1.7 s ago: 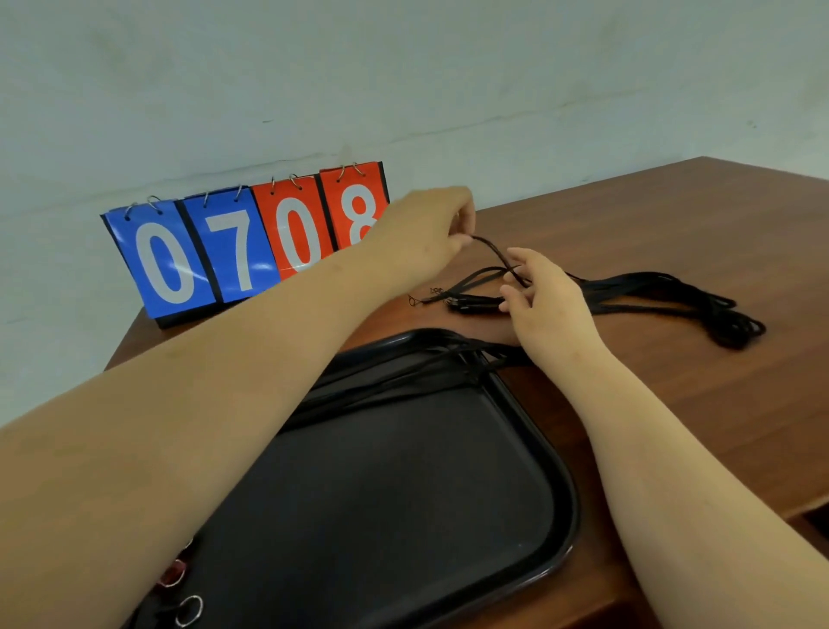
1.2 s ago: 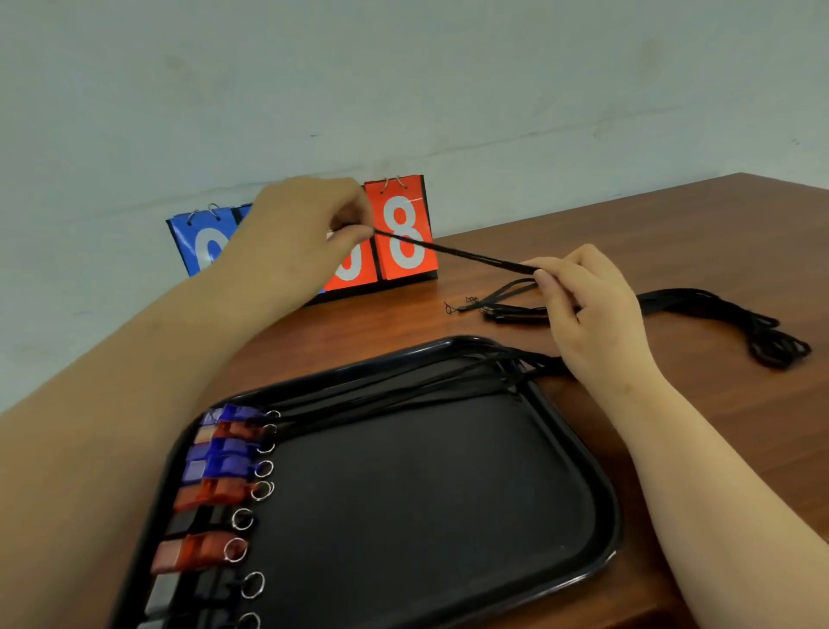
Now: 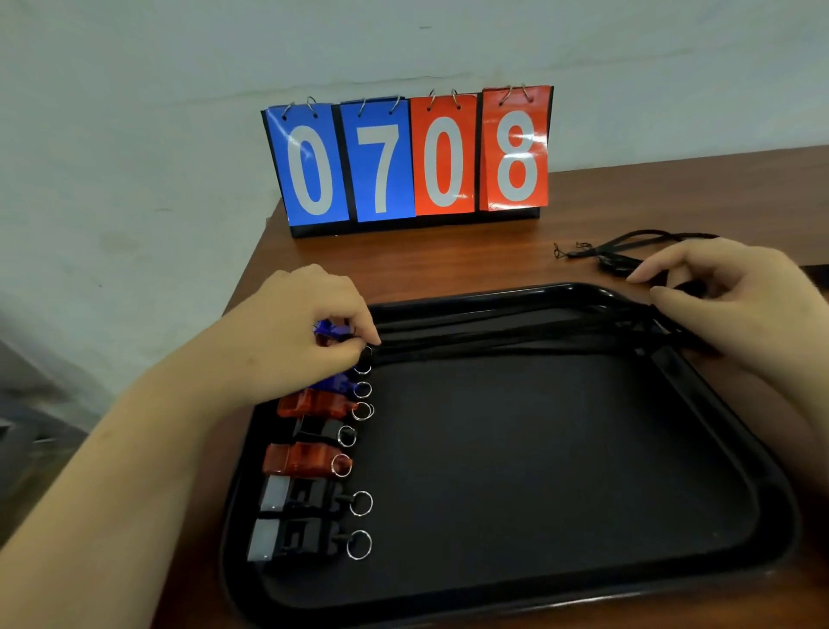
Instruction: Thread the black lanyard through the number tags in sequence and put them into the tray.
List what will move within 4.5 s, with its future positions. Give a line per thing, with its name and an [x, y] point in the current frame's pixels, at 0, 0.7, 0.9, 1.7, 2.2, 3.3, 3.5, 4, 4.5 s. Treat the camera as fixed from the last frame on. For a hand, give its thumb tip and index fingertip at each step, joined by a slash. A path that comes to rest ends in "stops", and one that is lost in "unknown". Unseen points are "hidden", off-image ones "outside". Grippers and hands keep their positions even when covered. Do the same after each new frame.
black lanyard: [531, 329] [529, 345] [529, 352] [611, 349] stops
black lanyard: hidden hidden hidden [662, 283] [658, 292] [673, 227] [675, 223] [692, 224] [623, 169]
left hand: [366, 342]/[380, 348] [379, 368]/[381, 376] [391, 344]/[389, 353] [635, 260]/[642, 256] [623, 276]/[627, 270] [670, 158]/[668, 151] [687, 136]/[686, 136] [725, 148]/[716, 151] [495, 19]/[490, 9]
right hand: [655, 295]/[630, 287] [648, 322]/[621, 306] [656, 320]/[622, 302] [683, 285]/[682, 277] [682, 284]/[679, 283] [668, 263]/[684, 207] [674, 254]/[691, 206] [686, 241]/[689, 207] [736, 236]/[715, 234]

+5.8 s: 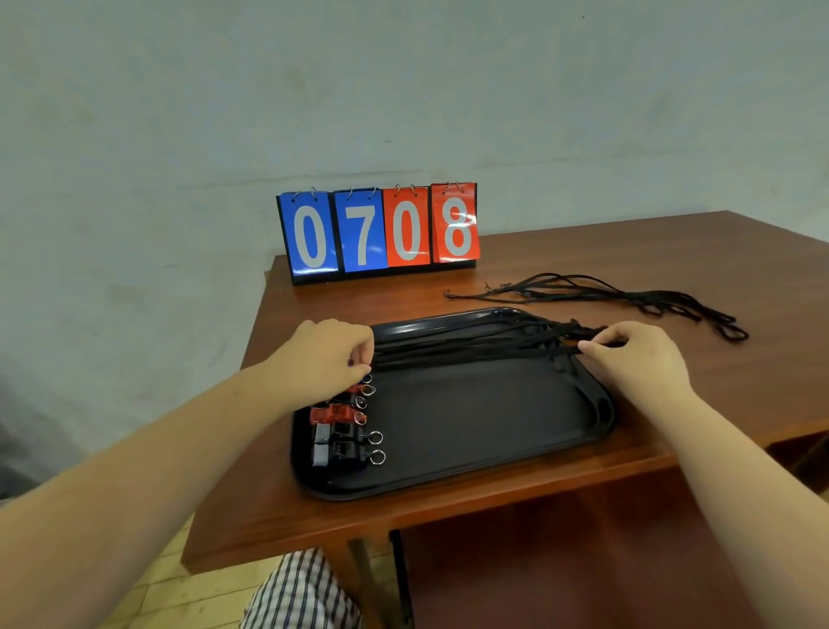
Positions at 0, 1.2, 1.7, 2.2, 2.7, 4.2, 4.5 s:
black lanyard: [486, 353] [476, 368] [476, 368] [476, 368] [476, 368] hidden hidden
black lanyard: [557, 300] [557, 300] [561, 298] [558, 275] [593, 269] [484, 345] [484, 363]
left hand: [369, 363]/[368, 364] [439, 311]/[433, 311] [455, 295]/[460, 289] [527, 247]/[528, 249] [602, 252]/[607, 246] [356, 349]/[356, 351] [368, 373]/[369, 374]
right hand: [584, 337]/[591, 350] [591, 300]/[588, 300] [600, 286]/[599, 287] [579, 291]/[589, 258] [591, 278]/[611, 241] [584, 318]/[577, 323] [585, 346]/[584, 347]

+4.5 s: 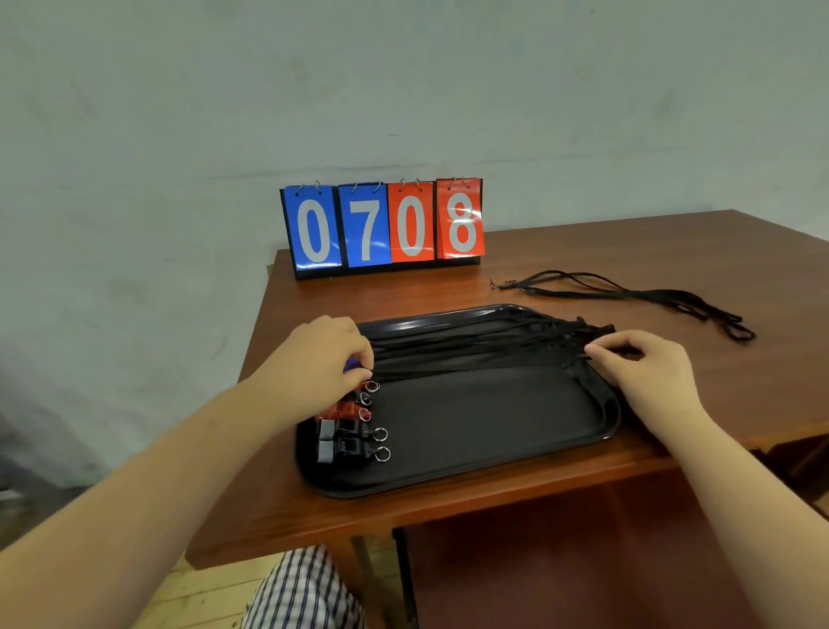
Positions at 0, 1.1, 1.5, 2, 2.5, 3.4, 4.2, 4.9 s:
black lanyard: [490, 361] [498, 377] [517, 377] stops
black lanyard: hidden hidden hidden [617, 291] [601, 294] [614, 269] [597, 267] [608, 269]
left hand: [373, 369]/[374, 370] [381, 386]/[379, 389] [403, 382]/[398, 385] [484, 324]/[480, 325] [541, 289]/[551, 282] [579, 241]/[579, 243] [536, 241]/[543, 234] [541, 234]/[546, 238]
right hand: [592, 345]/[591, 346] [597, 345]/[597, 337] [601, 339]/[612, 318] [629, 311]/[627, 296] [617, 302]/[603, 285] [621, 289]/[614, 263] [627, 283]/[617, 280] [631, 284]/[618, 285]

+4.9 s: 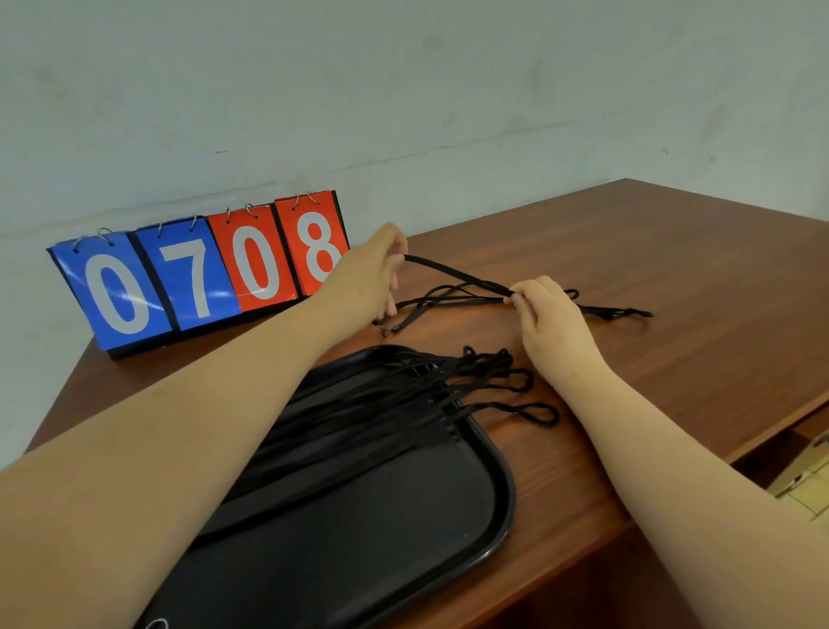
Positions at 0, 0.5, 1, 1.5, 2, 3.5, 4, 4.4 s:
black lanyard: [486, 284] [483, 287] [496, 281] [527, 279] [519, 266] [346, 481] [352, 492] [352, 492]
left hand: [397, 254]/[405, 257] [391, 275]/[380, 283] [383, 278]/[377, 294] [401, 277]/[401, 271] [476, 266]/[481, 268] [107, 574]/[134, 558] [134, 561]/[136, 574] [112, 575]/[132, 581]
right hand: [519, 294]/[507, 296] [529, 291]/[516, 296] [555, 281]/[542, 278] [567, 277]/[551, 275] [567, 271]/[553, 262] [489, 422]/[484, 418] [500, 417]/[496, 417] [507, 420]/[491, 413]

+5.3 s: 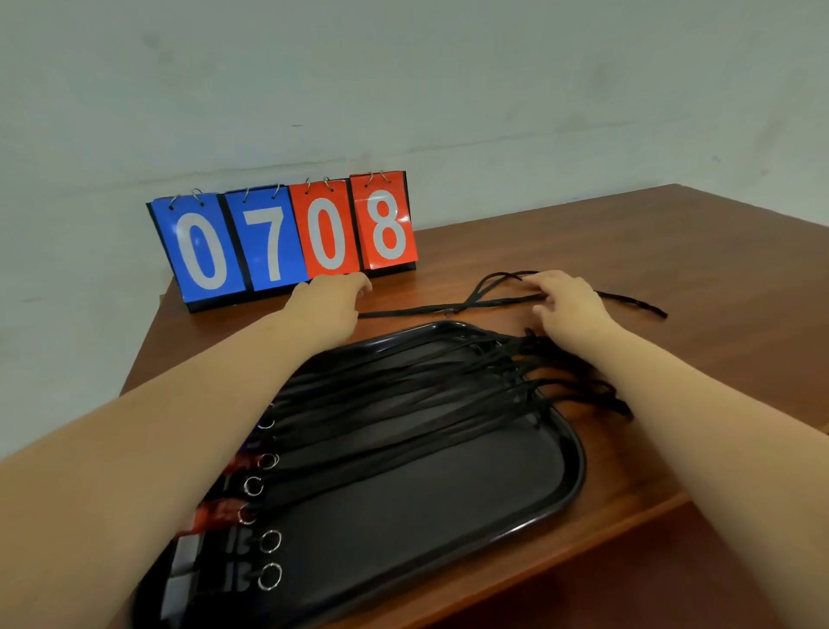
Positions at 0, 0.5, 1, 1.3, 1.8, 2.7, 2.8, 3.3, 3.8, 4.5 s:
black lanyard: [486, 303] [483, 311] [451, 267] [439, 341] [443, 432] [441, 452] stops
black lanyard: [525, 274] [525, 274] [525, 274] [525, 274] [525, 274] [525, 274] [525, 274] [525, 274] [525, 274] [557, 286]
left hand: [352, 310]/[367, 286] [340, 309]/[343, 309] [285, 267]/[288, 265] [224, 369]/[235, 357] [221, 488]/[230, 482] [253, 508]/[268, 503] [253, 507]/[268, 502] [239, 513]/[245, 523] [347, 409]/[348, 413] [450, 305]/[451, 301]
right hand: [535, 306]/[525, 280] [541, 299]/[543, 306] [578, 258]/[570, 263] [592, 312]/[584, 320] [584, 395]/[597, 410] [585, 406]/[586, 414] [584, 407]/[584, 414] [575, 403]/[577, 410] [586, 371]/[582, 375] [607, 313]/[618, 286]

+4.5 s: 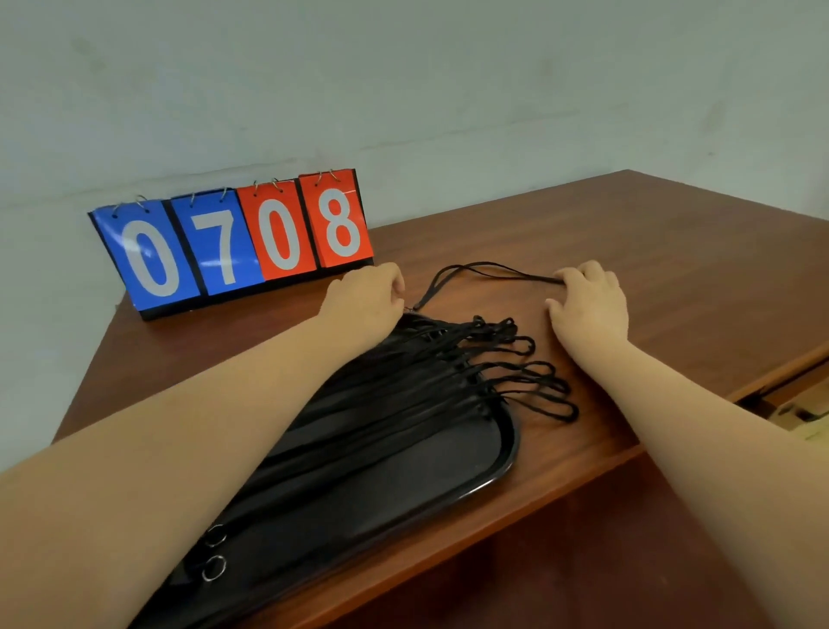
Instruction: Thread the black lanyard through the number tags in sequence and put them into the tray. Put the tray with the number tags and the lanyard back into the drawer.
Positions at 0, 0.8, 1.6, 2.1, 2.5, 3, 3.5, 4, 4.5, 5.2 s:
black lanyard: [503, 272] [496, 282] [457, 269] [402, 365] [392, 449] [388, 463] [384, 466] [389, 461] [386, 457] hidden
black plastic tray: [330, 460] [330, 460] [330, 460] [330, 460] [330, 460] [330, 460] [330, 460] [330, 460] [319, 451] [321, 489]
right hand: [551, 296]/[561, 269] [557, 282]/[560, 282] [597, 268]/[589, 268] [563, 315]/[541, 316] [552, 380]/[538, 392] [548, 391]/[536, 399] [534, 397]/[520, 399] [524, 394]/[526, 402] [504, 419]/[512, 428] [536, 462]/[535, 441]

